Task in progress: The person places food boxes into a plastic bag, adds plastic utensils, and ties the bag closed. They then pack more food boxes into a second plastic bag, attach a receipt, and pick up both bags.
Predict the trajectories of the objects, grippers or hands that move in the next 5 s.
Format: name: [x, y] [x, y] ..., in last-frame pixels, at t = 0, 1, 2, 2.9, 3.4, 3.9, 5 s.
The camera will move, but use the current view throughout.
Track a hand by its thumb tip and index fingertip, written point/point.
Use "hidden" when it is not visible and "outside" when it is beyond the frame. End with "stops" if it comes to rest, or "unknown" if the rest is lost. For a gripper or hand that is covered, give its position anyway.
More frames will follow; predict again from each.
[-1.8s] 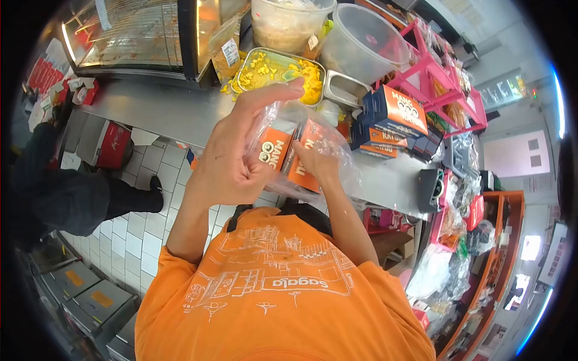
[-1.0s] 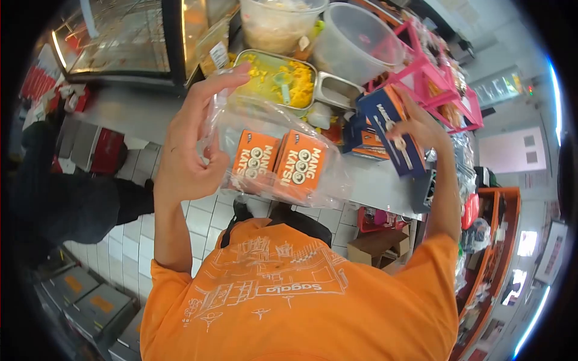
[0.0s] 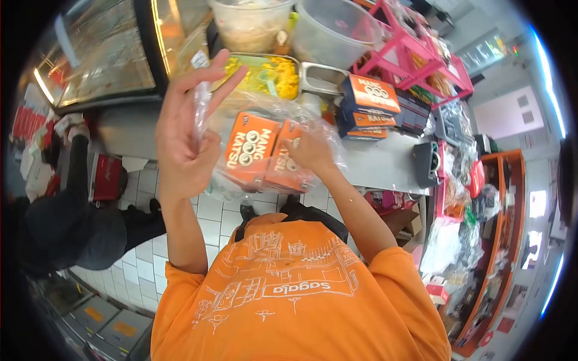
clear plastic carrier bag: [271, 146] hidden [327, 154] [325, 168] [299, 171] [337, 154] [331, 173]
orange and navy food box: [289, 161] hidden [419, 141] hidden hidden hidden hidden
orange and navy food box: [251, 148] hidden hidden [393, 135] [402, 146] hidden hidden
orange and navy food box: [371, 95] [371, 95] [325, 171] [374, 152] [366, 174] [377, 156] [365, 165]
orange and navy food box: [367, 118] [367, 118] [367, 118] [363, 113] [390, 141] [351, 187] [344, 166]
orange and navy food box: [363, 133] [363, 133] [363, 133] [363, 133] [363, 133] [363, 133] [353, 119]

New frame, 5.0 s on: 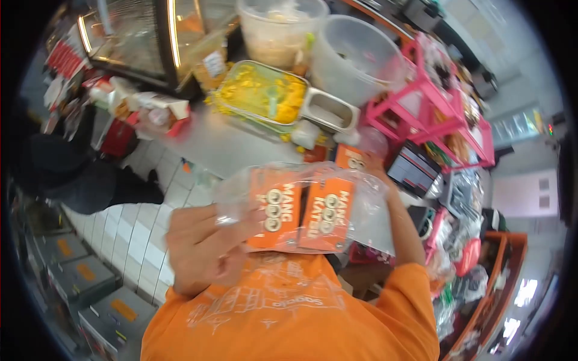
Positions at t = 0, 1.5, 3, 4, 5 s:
clear plastic carrier bag: [303, 208] [371, 231] [357, 207] stops
orange and navy food box: [328, 213] [407, 245] [392, 212] stops
orange and navy food box: [274, 209] [424, 317] hidden hidden hidden
orange and navy food box: [352, 159] [397, 257] [381, 208] stops
long pack of black utensils: hidden hidden hidden [460, 184] [503, 187]
left hand: [230, 234]/[254, 220] [332, 171]/[353, 178] [230, 252]/[214, 248] [272, 278]/[264, 275] [319, 280]/[308, 275]
right hand: [364, 167]/[364, 154] [436, 228]/[449, 251] [465, 176]/[466, 172] [472, 161]/[479, 156] [511, 185]/[508, 180]

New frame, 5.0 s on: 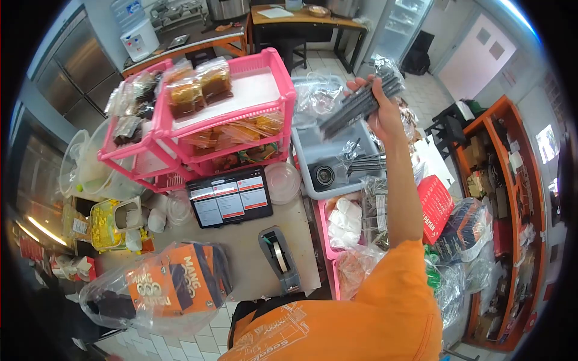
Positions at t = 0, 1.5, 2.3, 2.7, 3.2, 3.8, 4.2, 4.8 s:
clear plastic carrier bag: [158, 289] [158, 289] [158, 289] [155, 285] [154, 284] [165, 273] stops
orange and navy food box: [194, 275] [194, 275] [194, 275] [196, 298] [192, 293] hidden hidden hidden
orange and navy food box: [152, 289] [152, 289] [152, 289] [147, 296] [152, 292] [155, 276] stops
long pack of black utensils: [359, 104] [323, 145] stops
small wrapped black cutlery set: hidden [347, 121] [343, 88] [115, 287] hidden hidden hidden hidden
left hand: [115, 348]/[114, 346] [247, 321]/[251, 314] [109, 328]/[83, 321] [96, 308]/[81, 293] [98, 328]/[84, 314] outside outside [424, 324]/[436, 323]
right hand: [376, 83]/[365, 81] [330, 129]/[344, 118] [349, 96]/[338, 102] [139, 288]/[126, 280] [179, 355]/[182, 348] outside outside [434, 335]/[439, 331]

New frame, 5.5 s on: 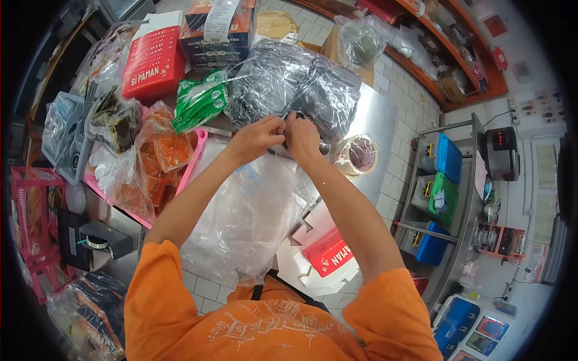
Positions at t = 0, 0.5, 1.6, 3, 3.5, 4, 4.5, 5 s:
clear plastic carrier bag: [88, 316] [88, 316] [88, 316] [88, 316] [88, 316] [88, 316] [88, 316] [94, 328]
bundle of wrapped black spoons: hidden [276, 124] [145, 359] [83, 330] [56, 274] [59, 232] [47, 232] [81, 332]
wrapped black spoons: hidden [311, 124] [163, 348] [86, 327] [55, 267] [56, 131] hidden hidden
left hand: [273, 140]/[276, 141] [267, 140]/[269, 136] outside/[164, 358] [98, 342]/[91, 335] [62, 279]/[58, 272] [61, 233]/[58, 226] [59, 259]/[56, 241] [88, 353]/[87, 352]
right hand: [292, 136]/[296, 122] [313, 116]/[336, 100] [152, 350]/[148, 339] [91, 338]/[89, 327] [53, 274]/[52, 262] [60, 129]/[57, 124] [47, 235]/[49, 230] [85, 330]/[79, 330]

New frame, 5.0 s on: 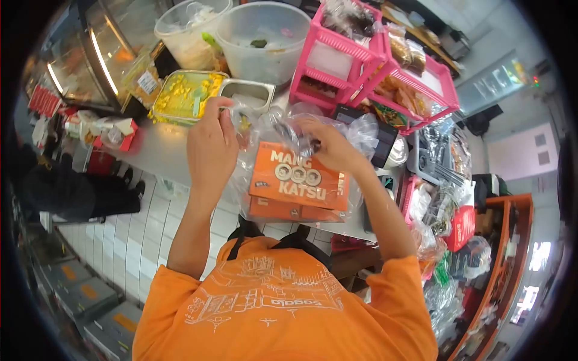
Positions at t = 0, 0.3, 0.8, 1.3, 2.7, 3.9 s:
clear plastic carrier bag: [296, 167] [291, 161] [297, 166] [304, 174] [314, 184] [310, 187]
bundle of wrapped black spoons: [296, 137] [311, 130] [298, 134] hidden hidden hidden
left hand: [252, 132]/[239, 117] [245, 125]/[250, 126] [249, 146]/[263, 114] [242, 183]/[226, 129] [284, 145]/[282, 153] [295, 165]/[300, 147]
right hand: [308, 156]/[300, 133] [308, 151]/[306, 141] [320, 148]/[317, 135] [364, 211]/[399, 159] [353, 198]/[384, 162] [334, 173]/[333, 168]

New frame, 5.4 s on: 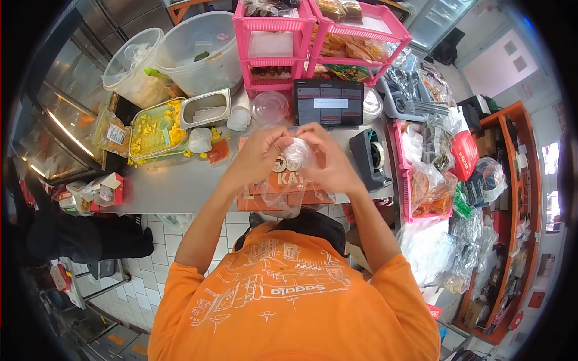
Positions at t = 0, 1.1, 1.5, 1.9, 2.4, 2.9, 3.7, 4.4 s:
clear plastic carrier bag: [284, 176] [290, 172] [282, 173] [284, 174] [285, 178] [286, 179] [316, 182] [412, 214]
orange and navy food box: [284, 167] [284, 167] [284, 167] [284, 167] [284, 167] [285, 176] [307, 170] [414, 211]
left hand: [291, 142]/[286, 143] [280, 150]/[281, 146] [285, 143]/[287, 135] [290, 147]/[289, 139] [293, 148]/[287, 143] [273, 144]/[283, 139] [282, 170]/[284, 155] [438, 241]/[447, 236]
right hand: [299, 163]/[293, 144] [310, 164]/[315, 163] [299, 150]/[309, 145] [292, 159]/[306, 146] [296, 151]/[296, 149] [289, 161]/[295, 145] [433, 240]/[437, 236] [419, 258]/[422, 254]

